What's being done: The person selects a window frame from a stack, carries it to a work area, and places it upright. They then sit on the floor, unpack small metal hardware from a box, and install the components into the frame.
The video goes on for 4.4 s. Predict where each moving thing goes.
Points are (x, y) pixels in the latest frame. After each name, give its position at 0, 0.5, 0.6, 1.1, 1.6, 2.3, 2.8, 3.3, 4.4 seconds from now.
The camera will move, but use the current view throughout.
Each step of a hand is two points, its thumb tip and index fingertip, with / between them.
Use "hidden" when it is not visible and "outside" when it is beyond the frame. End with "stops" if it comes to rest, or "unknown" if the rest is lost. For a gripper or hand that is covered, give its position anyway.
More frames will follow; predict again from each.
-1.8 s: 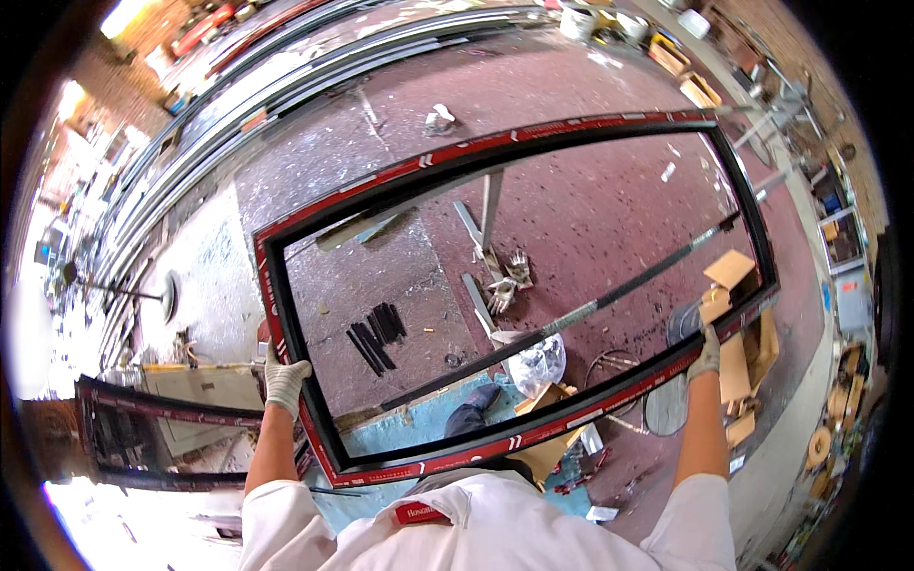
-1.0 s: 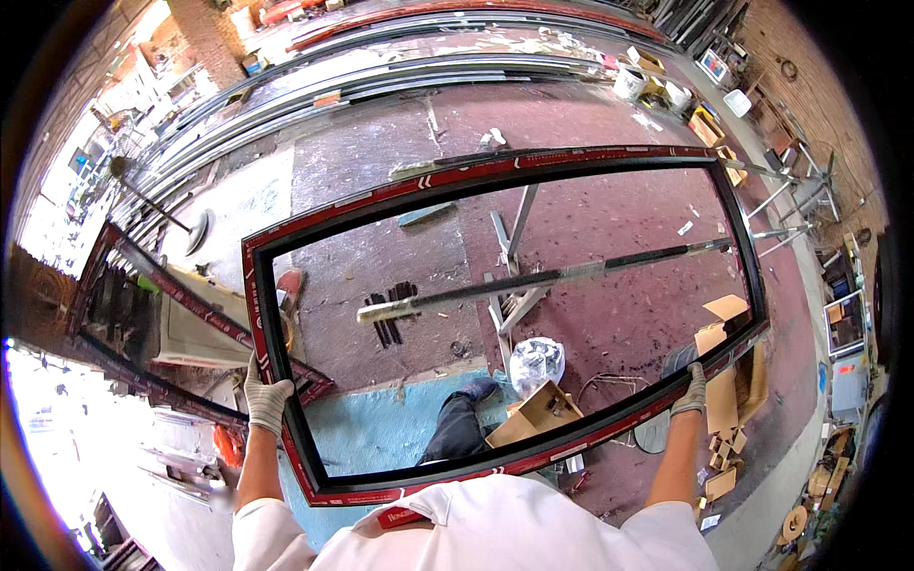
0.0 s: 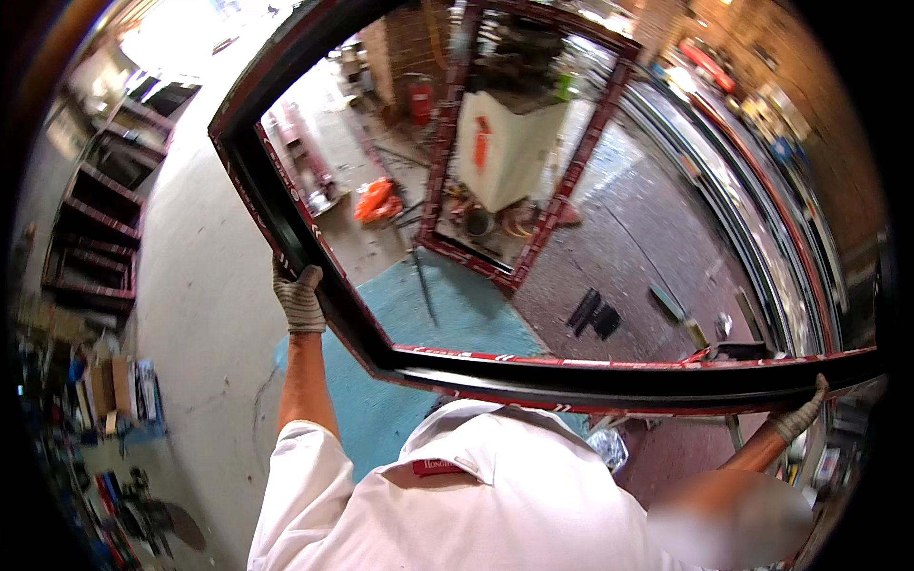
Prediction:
black window frame with red tape: (571, 171) (302, 72) (263, 70) (98, 202) (58, 285) hidden (40, 274) (76, 249) (93, 219)
left hand: (316, 266)/(295, 240) (235, 371)/(229, 363) (241, 380)/(234, 378) (266, 387)/(263, 390) (230, 384)/(228, 380) (119, 330)/(129, 324) unknown
right hand: (823, 376)/(815, 367) (721, 49)/(701, 33) outside unknown

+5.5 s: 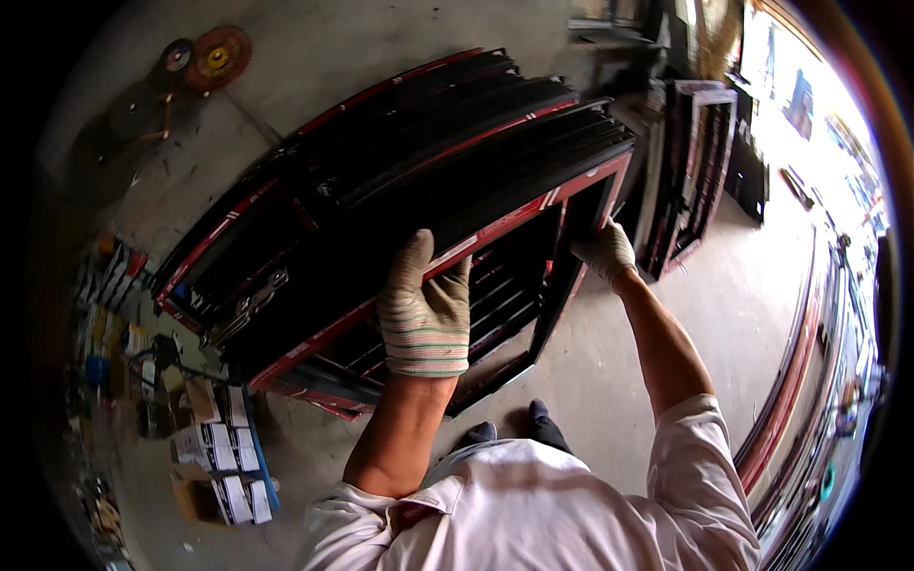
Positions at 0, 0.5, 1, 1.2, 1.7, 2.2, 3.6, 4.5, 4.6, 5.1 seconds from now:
black window frame with red tape: (464, 293) (423, 282) (450, 262) (450, 262) (450, 262) hidden hidden hidden hidden hidden
left hand: (423, 234)/(414, 214) (347, 180)/(369, 192) (441, 456)/(449, 458) (464, 551)/(470, 553) outside outside outside unknown
right hand: (576, 240)/(582, 224) (524, 208)/(545, 194) (560, 341)/(568, 342) (589, 393)/(595, 393) (409, 456)/(415, 452) (334, 521)/(336, 519) outside outside unknown

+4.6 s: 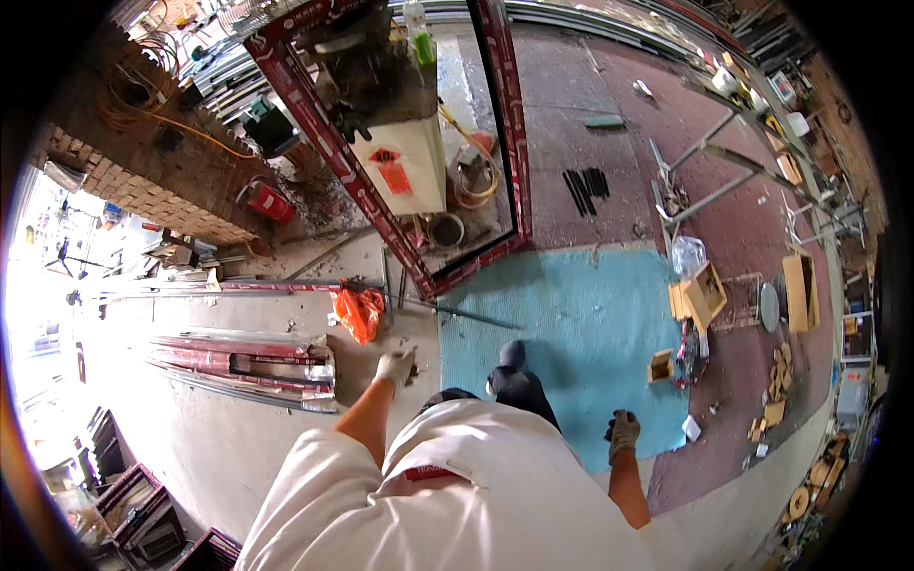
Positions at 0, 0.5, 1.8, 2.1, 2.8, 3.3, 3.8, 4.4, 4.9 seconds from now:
black window frame with dark red printed tape: (407, 143) (407, 143) (446, 118) (464, 124) (540, 85) (571, 88) (610, 119) (656, 136) (669, 85)
yellow-handled screwdriver: hidden (590, 79) outside outside outside outside hidden hidden hidden
left hand: (413, 354)/(415, 362) (386, 283)/(397, 289) (364, 252)/(386, 250) (371, 242)/(384, 236) (426, 199)/(440, 188) (464, 188)/(476, 183) (455, 212)/(470, 203) (482, 268)/(489, 260) (526, 235)/(532, 217)
right hand: (623, 411)/(616, 417) (581, 74)/(580, 74) outside outside outside outside outside (666, 26)/(664, 17) unknown

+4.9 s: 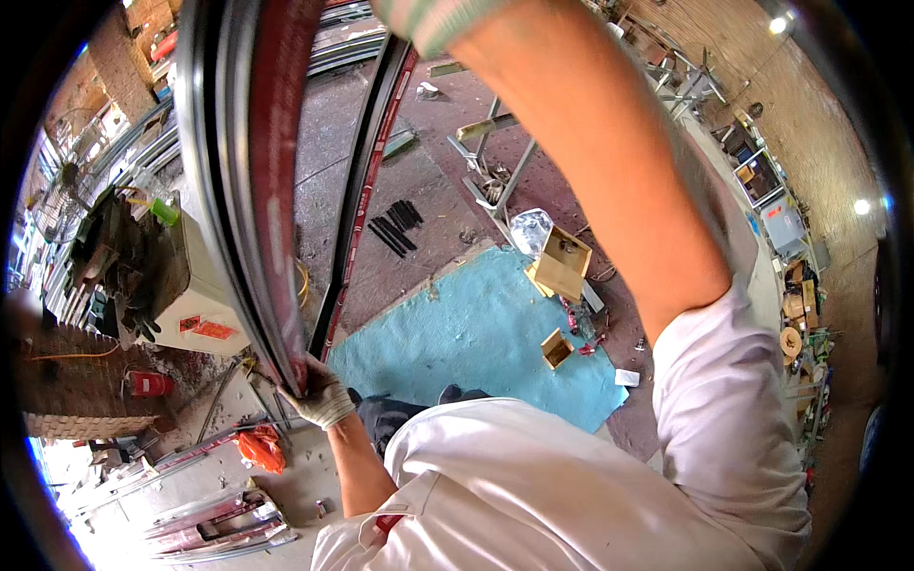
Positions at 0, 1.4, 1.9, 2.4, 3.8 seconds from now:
black window frame with dark red printed tape: (321, 143) outside outside (565, 9) (626, 65)
left hand: (283, 380)/(284, 356) (401, 18)/(397, 8) outside outside (596, 88)/(588, 95)

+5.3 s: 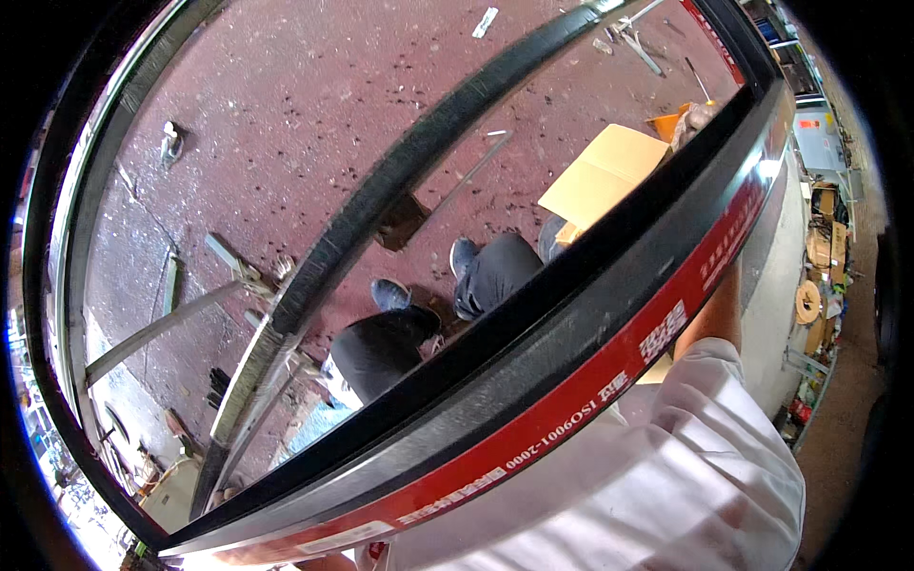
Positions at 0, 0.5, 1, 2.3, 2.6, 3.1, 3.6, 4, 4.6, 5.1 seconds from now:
black window frame with dark red printed tape: (357, 228) (263, 241) (303, 130) (287, 450) stops
yellow-handled screwdriver: (703, 91) (720, 181) (607, 398) hidden hidden (387, 189) stops
left hand: (255, 547)/(235, 507) (232, 556)/(203, 508) (210, 544)/(186, 502) (423, 386)/(425, 378) (419, 382)/(422, 374) (413, 381)/(420, 372) (408, 383)/(412, 375) (404, 383)/(407, 375) stops
right hand: (756, 178)/(744, 149) (743, 207)/(735, 185) (590, 412)/(593, 404) (399, 307)/(400, 280) (413, 316)/(414, 290) (453, 346)/(445, 327) (604, 367)/(605, 361) (586, 419)/(584, 414) (579, 421)/(581, 411) (586, 430)/(587, 422)

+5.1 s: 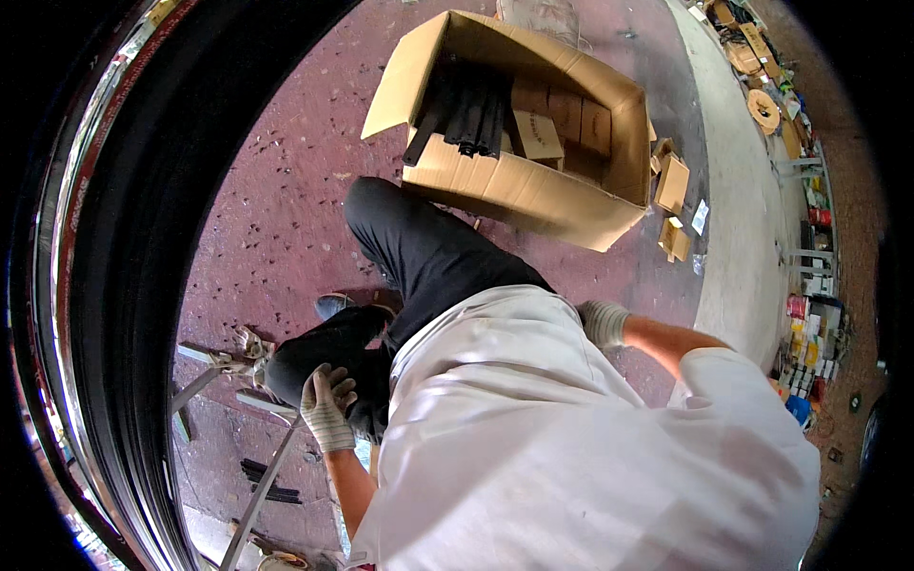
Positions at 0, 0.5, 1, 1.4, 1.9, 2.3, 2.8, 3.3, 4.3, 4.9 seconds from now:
black smartphone: hidden hidden hidden (630, 312) (601, 256) (577, 263) (597, 225) (582, 222) (566, 267) hidden
left hand: (318, 370)/(326, 365) (314, 365)/(323, 359) (312, 350)/(325, 348) (310, 331)/(321, 329) (493, 267)/(484, 259) (482, 296)/(476, 288) (451, 310)/(452, 303) (435, 320)/(436, 313) (425, 315)/(427, 307) (417, 316)/(420, 307)
right hand: (570, 334)/(569, 325) (571, 302)/(558, 315) (560, 293)/(557, 315) (597, 293)/(600, 314) (624, 278)/(619, 258) (594, 284)/(578, 254) (642, 209)/(590, 228) (627, 203)/(573, 230) (564, 289)/(547, 247) (506, 252)/(492, 231)

